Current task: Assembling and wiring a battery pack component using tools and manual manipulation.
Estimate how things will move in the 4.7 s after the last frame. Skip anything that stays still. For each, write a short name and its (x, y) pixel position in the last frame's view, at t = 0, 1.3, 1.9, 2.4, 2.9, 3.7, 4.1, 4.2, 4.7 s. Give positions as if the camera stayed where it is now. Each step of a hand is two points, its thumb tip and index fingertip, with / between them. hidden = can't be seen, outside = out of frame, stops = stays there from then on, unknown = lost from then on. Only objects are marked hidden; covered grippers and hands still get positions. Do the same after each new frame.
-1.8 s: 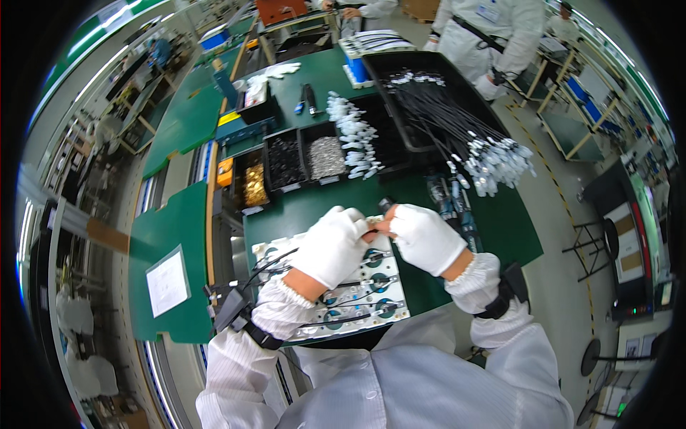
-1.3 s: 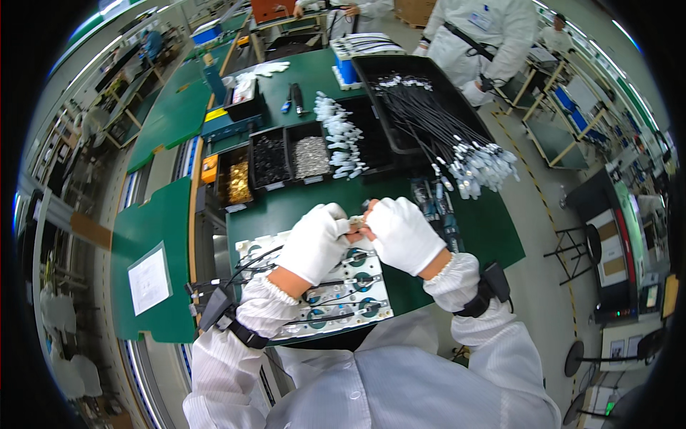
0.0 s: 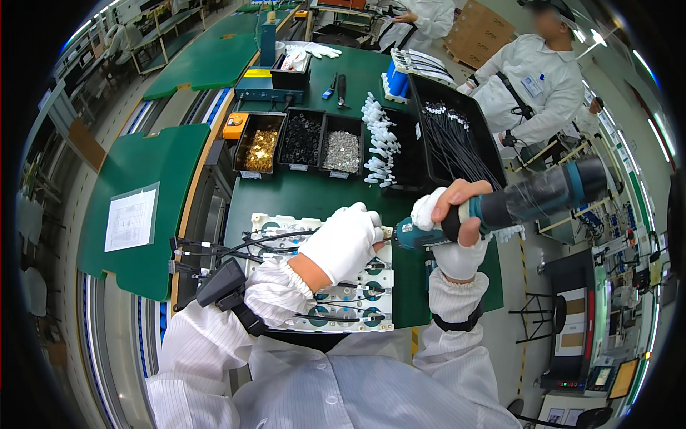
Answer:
teal and black electric screwdriver: (504, 206) (502, 211) (494, 215) (416, 241) (412, 263) stops
left hand: (379, 247)/(377, 241) (378, 270)/(377, 260) (373, 267)/(378, 262) (244, 229)/(241, 217) (237, 232)/(246, 217) (240, 236)/(235, 234) (237, 223)/(241, 218) (234, 228)/(236, 223) (229, 238)/(236, 231)
right hand: (472, 230)/(461, 198) (435, 235)/(442, 211) (407, 234)/(420, 229) (409, 268)/(431, 255) (404, 292)/(398, 285) (353, 313)/(361, 297) (353, 315)/(361, 300) (351, 317)/(360, 300) (350, 321)/(364, 296)

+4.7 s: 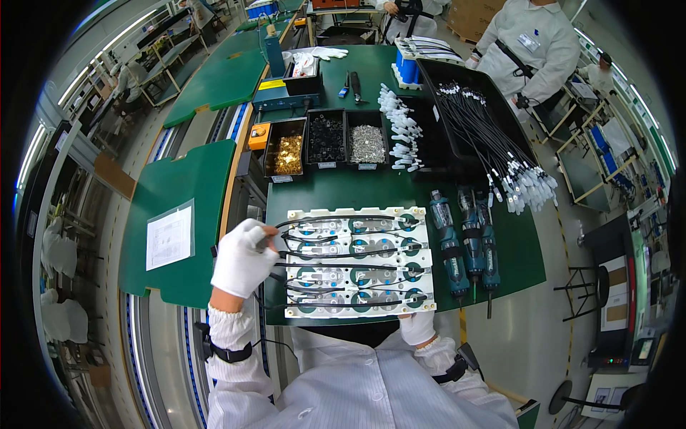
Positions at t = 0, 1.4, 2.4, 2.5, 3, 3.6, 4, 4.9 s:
battery pack with white frame, blue cells and black wires: (358, 263) (355, 264) (354, 268) (351, 269) (351, 266) (345, 270) (349, 269) (351, 271)
left hand: (266, 240)/(272, 233) (271, 238)/(272, 233) (275, 241)/(271, 237) (274, 244)/(272, 239) (269, 240)/(270, 237) (229, 242)/(233, 229) (224, 236)/(236, 241) (210, 233)/(224, 247)
right hand: (394, 308)/(406, 283) (391, 312)/(402, 284) (382, 313)/(398, 291) (381, 314)/(397, 293) (379, 312)/(394, 289) (381, 311)/(396, 290) (386, 311)/(400, 287) (383, 319)/(408, 285)

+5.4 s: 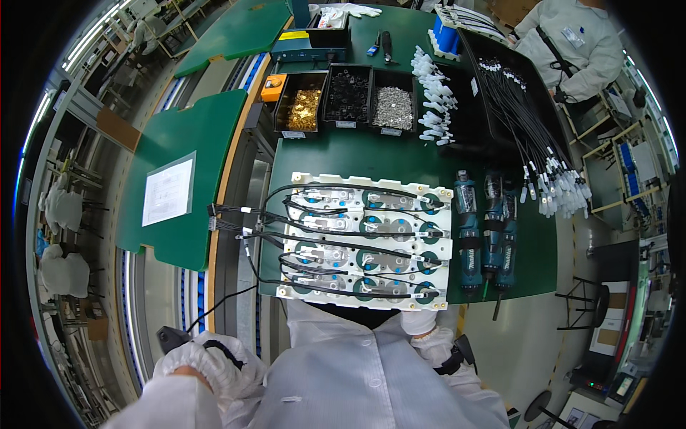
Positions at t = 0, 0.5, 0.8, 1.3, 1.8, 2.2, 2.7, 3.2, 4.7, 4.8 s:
battery pack with white frame, blue cells and black wires: (367, 241) (362, 243) (367, 250) (369, 250) (356, 246) (359, 232) (359, 225) (367, 247) (364, 185) (363, 186)
right hand: (396, 295)/(420, 269) (386, 293)/(410, 270) (432, 283)/(410, 265) (393, 289)/(406, 268) (384, 289)/(404, 270) (394, 287)/(405, 267) (388, 277)/(400, 257) (414, 298)/(428, 276) (416, 222)/(423, 217) (417, 223)/(424, 218)

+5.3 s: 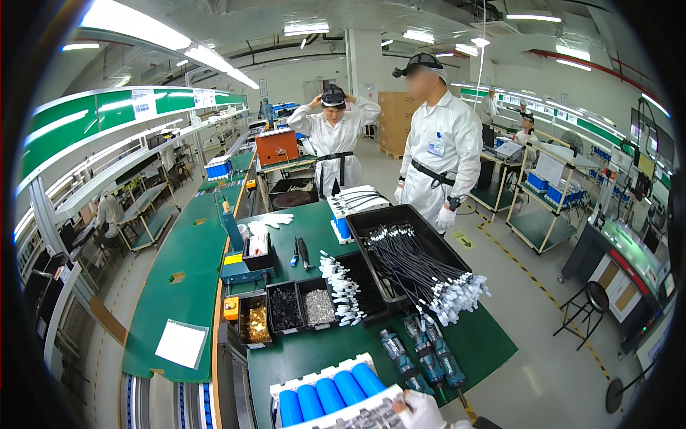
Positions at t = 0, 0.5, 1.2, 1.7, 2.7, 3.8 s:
battery pack with white frame, blue cells and black wires: (338, 402) (325, 375) (336, 397) stops
teal and black electric screwdriver with long bit: (444, 354) (444, 354) (441, 345) (468, 368) (249, 295) (228, 337)
left hand: outside (274, 377)/(285, 380) (262, 410)/(275, 417) (227, 412)/(224, 404) (282, 398)/(277, 395) (287, 416)/(280, 409)
right hand: (401, 407)/(396, 403) (354, 341)/(365, 354) (444, 347)/(461, 348) (463, 371)/(462, 375) (255, 335)/(240, 310) (249, 386)/(240, 345)

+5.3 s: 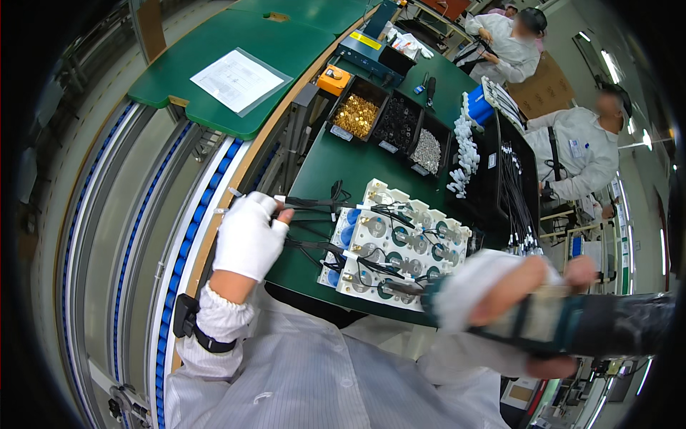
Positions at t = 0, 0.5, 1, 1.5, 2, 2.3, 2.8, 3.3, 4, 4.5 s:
teal and black electric screwdriver with long bit: (557, 320) (500, 320) (478, 301) (491, 295) stops
left hand: (287, 214)/(279, 208) (324, 264)/(326, 242) (313, 260)/(334, 255) (319, 275)/(332, 270) (326, 281)/(332, 270) (324, 280)/(337, 271) (351, 270)/(343, 271) (338, 271)/(340, 271) (332, 245)/(323, 247) (329, 236)/(313, 240)
right hand: (550, 389)/(589, 251) (485, 332)/(493, 328) (477, 302)/(491, 295) (372, 307)/(383, 290) (377, 296)/(385, 288) (371, 295)/(380, 290) (369, 302)/(380, 296) (357, 297)/(366, 291) (355, 294)/(356, 289) (350, 292)/(359, 286)

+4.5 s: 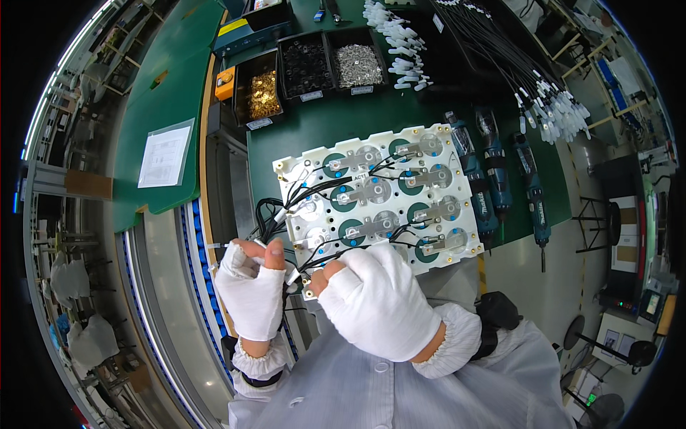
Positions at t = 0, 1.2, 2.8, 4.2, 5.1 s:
thin black wire with white terminal: (264, 246) (261, 159) (263, 156) (270, 164) (261, 142)
left hand: (279, 243)/(269, 256) (272, 169)/(270, 174) (274, 160)/(269, 172) (288, 181)/(287, 197) (269, 150)/(266, 152)
right hand: (325, 290)/(328, 280) (314, 213)/(319, 210) (315, 239)/(324, 219) (303, 216)/(319, 209) (315, 285)/(317, 275)

